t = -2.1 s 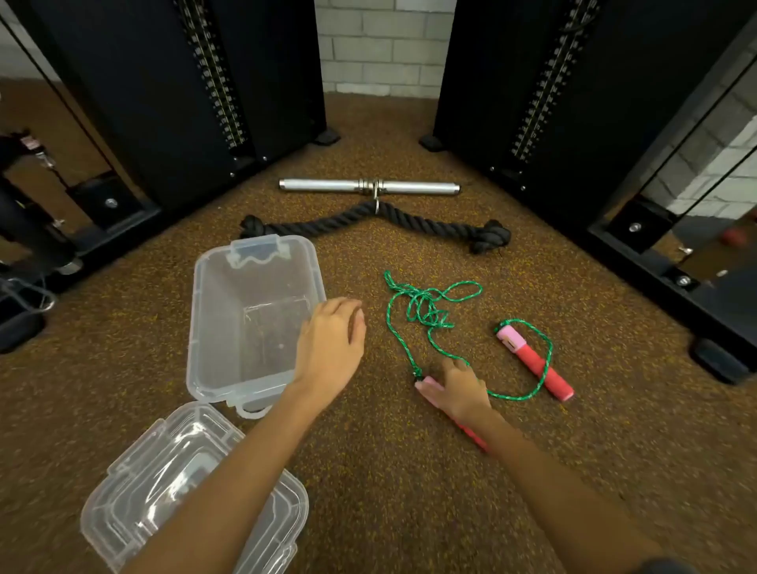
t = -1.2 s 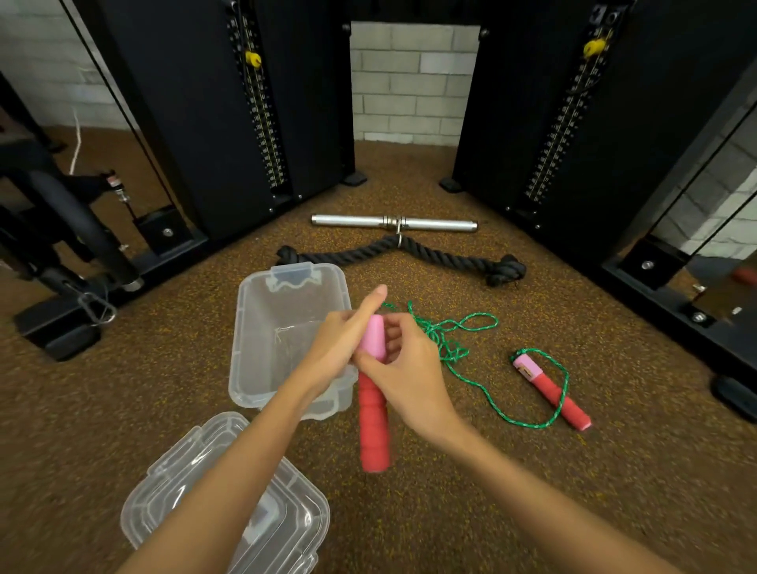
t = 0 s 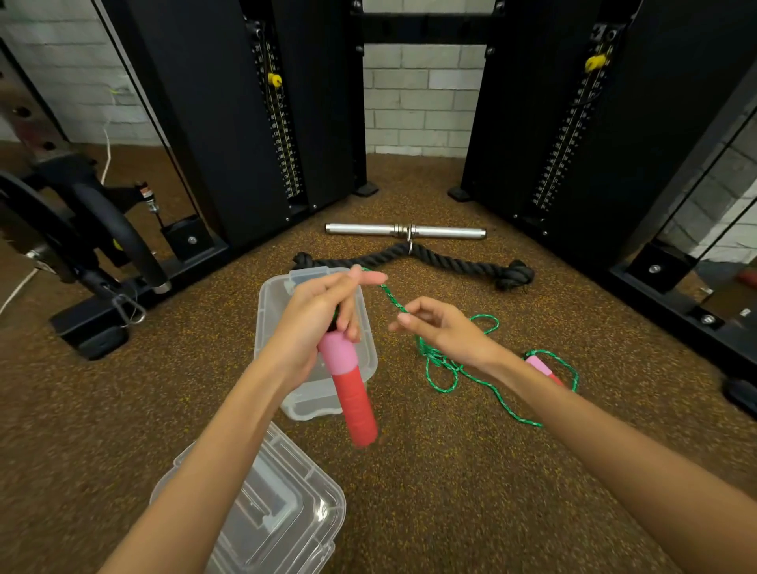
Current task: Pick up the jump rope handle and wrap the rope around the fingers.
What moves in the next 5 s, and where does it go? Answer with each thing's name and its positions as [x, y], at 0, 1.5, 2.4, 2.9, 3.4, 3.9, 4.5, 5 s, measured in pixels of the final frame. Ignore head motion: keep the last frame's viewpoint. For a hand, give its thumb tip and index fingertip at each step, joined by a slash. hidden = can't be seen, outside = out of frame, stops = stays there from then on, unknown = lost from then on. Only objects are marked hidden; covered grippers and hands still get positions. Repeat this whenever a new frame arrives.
green jump rope with pink and red handles: [423, 346] [396, 318] [390, 321] [362, 347] [385, 330] [392, 364] [368, 374] [343, 360]
left hand: [362, 268]/[386, 279] [415, 356]/[448, 333] [341, 300]/[368, 224] [284, 290]/[263, 216] [351, 283]/[321, 224] [417, 315]/[457, 293] [402, 324]/[450, 344] [378, 330]/[417, 277]
right hand: [398, 321]/[398, 323] [471, 202]/[464, 217] [405, 342]/[418, 368] [403, 393]/[410, 402] [424, 311]/[413, 321] [425, 243]/[435, 250] [443, 235]/[477, 266] [441, 277]/[451, 312]

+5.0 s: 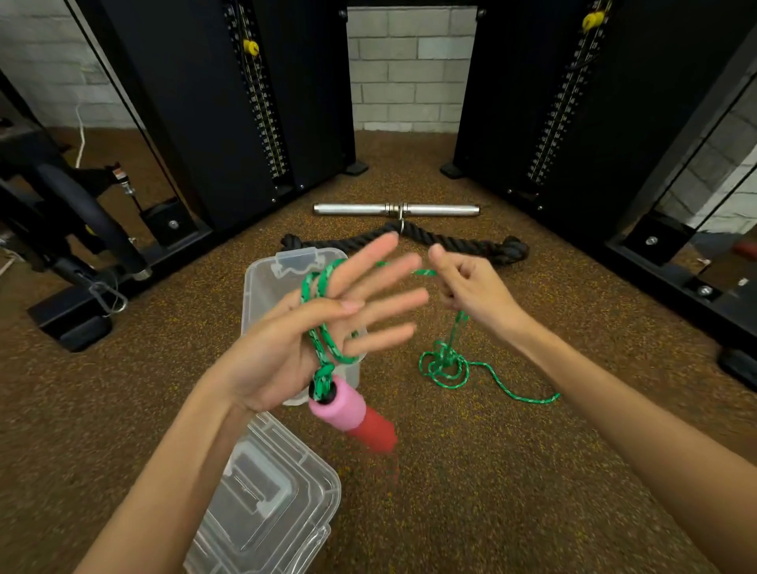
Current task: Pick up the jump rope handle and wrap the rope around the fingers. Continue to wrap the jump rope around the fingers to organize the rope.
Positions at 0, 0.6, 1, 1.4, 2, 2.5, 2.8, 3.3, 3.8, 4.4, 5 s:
green jump rope with pink and red handles: [328, 341] [287, 321] [303, 323] [331, 344] [358, 340] [351, 312] [362, 312] [326, 317] [247, 294] [292, 319] [349, 353]
left hand: [363, 307]/[403, 248] [282, 253]/[252, 173] [276, 248]/[249, 210] [336, 268]/[331, 231] [368, 277]/[407, 266] [387, 298]/[414, 290] [401, 322]/[431, 289] [345, 294]/[377, 223] [244, 254]/[225, 191] [275, 244]/[264, 203] [369, 295]/[401, 280]
right hand: [431, 251]/[443, 288] [404, 361]/[415, 389] [408, 391]/[406, 407] [419, 314]/[402, 319] [393, 225]/[398, 236] [395, 216]/[423, 229] [395, 220]/[422, 239] [389, 327]/[392, 353] [407, 368]/[413, 389] [400, 337]/[400, 348] [458, 226]/[442, 240]

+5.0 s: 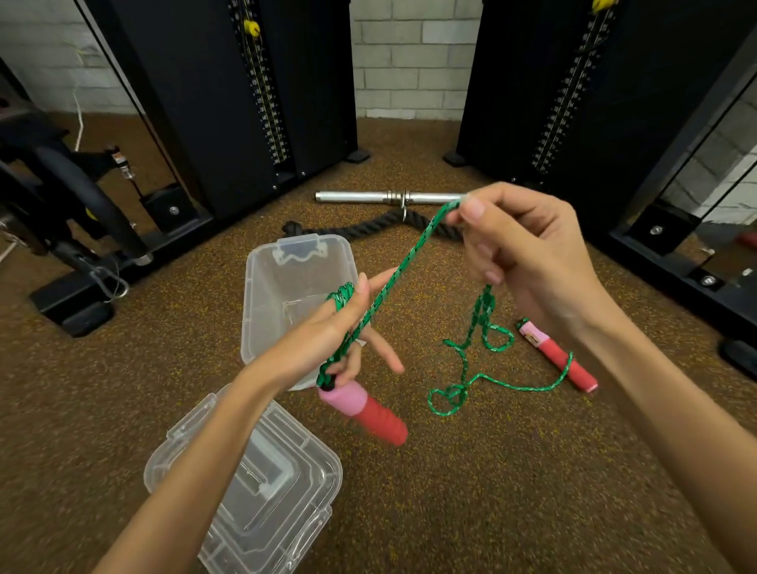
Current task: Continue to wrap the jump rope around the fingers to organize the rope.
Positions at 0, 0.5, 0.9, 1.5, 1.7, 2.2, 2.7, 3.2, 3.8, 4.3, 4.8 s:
green jump rope with pink and red handles: [352, 334] [357, 316] [363, 313] [337, 313] [316, 292] [270, 271] [294, 300] [352, 350] [371, 313] [370, 321] [322, 319]
left hand: [373, 277]/[404, 263] [401, 314]/[431, 307] [402, 310]/[445, 318] [375, 291]/[406, 222] [339, 256]/[347, 178] [263, 222]/[256, 180] [288, 218]/[259, 170] [381, 259]/[415, 232] [418, 304]/[455, 316] [415, 343]/[465, 320] [368, 273]/[410, 216]
right hand: [465, 204]/[447, 219] [451, 182]/[443, 192] [438, 176]/[435, 197] [398, 286]/[405, 311] [394, 313]/[402, 340] [395, 356]/[416, 394] [413, 333]/[397, 358] [438, 256]/[435, 290] [449, 193]/[487, 208] [441, 187]/[469, 203] [408, 283]/[415, 306]

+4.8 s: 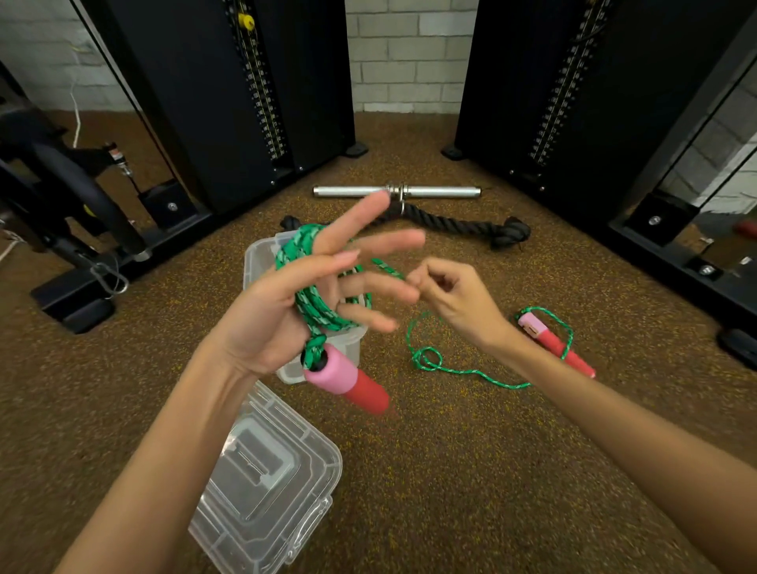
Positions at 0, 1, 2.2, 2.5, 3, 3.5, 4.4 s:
green jump rope with pink and red handles: [317, 308] [241, 268] [361, 338] [359, 282] [319, 281] [262, 241] [362, 332]
left hand: [360, 260]/[400, 201] [199, 199]/[134, 195] [423, 317]/[477, 287] [414, 301]/[462, 280] [376, 231]/[402, 162] [254, 201]/[186, 121] [381, 250]/[417, 224]
right hand: [403, 272]/[411, 296] [407, 311]/[413, 317] [428, 211]/[450, 249] [424, 210]/[461, 247] [411, 257]/[434, 285] [406, 315]/[412, 338] [398, 220]/[396, 214]

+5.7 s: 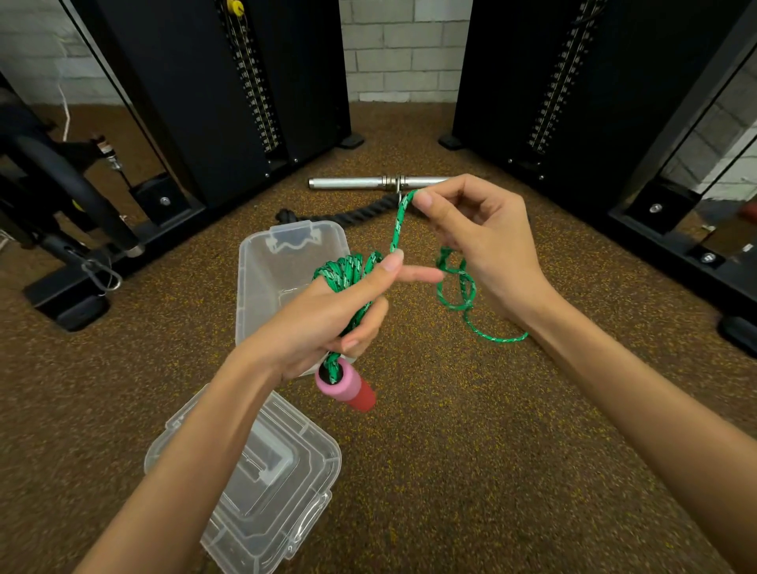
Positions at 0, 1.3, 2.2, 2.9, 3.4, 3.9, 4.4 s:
green jump rope with pink and red handles: [349, 273] [276, 239] [351, 329] [333, 279] [307, 290] [313, 290] [322, 256]
left hand: [402, 258]/[445, 269] [274, 183]/[231, 91] [370, 264]/[419, 249] [385, 265]/[407, 296] [335, 231]/[365, 255] [339, 230]/[369, 256] [368, 236]/[393, 268]
right hand: [417, 197]/[415, 203] [371, 336]/[374, 357] [388, 254]/[404, 294] [422, 203]/[428, 234] [444, 259]/[454, 259] [449, 270]/[463, 264] [416, 293]/[389, 286]

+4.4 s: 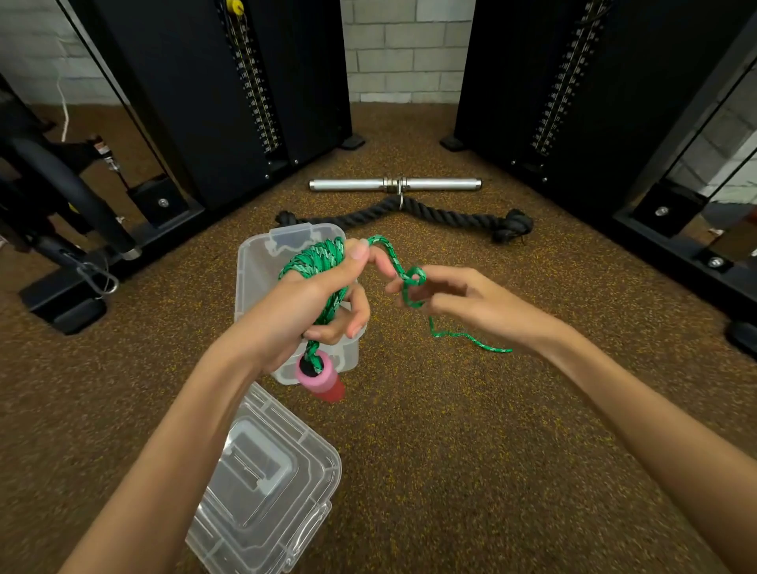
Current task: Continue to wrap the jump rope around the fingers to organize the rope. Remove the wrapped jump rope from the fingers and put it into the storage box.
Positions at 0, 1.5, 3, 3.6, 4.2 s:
green jump rope with pink and red handles: [322, 263] [306, 277] [320, 305] [261, 254] [296, 279]
left hand: [370, 243]/[396, 276] [332, 221]/[343, 275] [359, 249]/[425, 228] [222, 181]/[225, 138] [284, 195]/[258, 153]
right hand: [419, 300]/[391, 293] [402, 306]/[395, 300] [396, 256]/[399, 283] [368, 352]/[350, 365] [393, 272]/[374, 296]

